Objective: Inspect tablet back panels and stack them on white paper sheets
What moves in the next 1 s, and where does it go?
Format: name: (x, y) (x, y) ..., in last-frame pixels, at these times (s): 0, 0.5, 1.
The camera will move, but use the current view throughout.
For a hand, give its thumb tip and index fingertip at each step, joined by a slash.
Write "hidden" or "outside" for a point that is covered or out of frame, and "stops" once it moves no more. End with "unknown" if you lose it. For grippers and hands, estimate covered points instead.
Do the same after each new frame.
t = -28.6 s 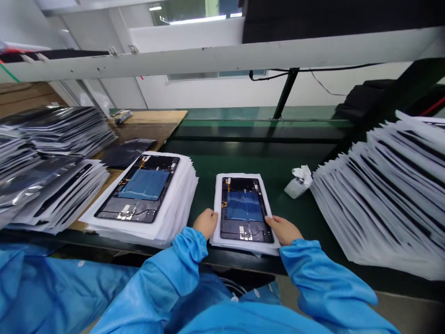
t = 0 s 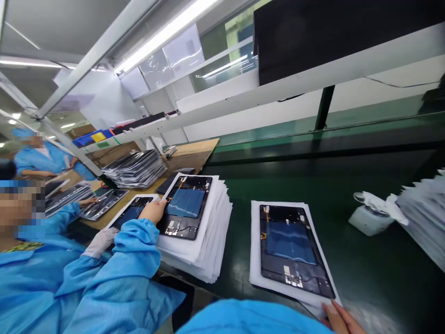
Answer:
left hand: (166, 201)/(163, 210) (165, 203)/(162, 211) (225, 244)/(225, 234)

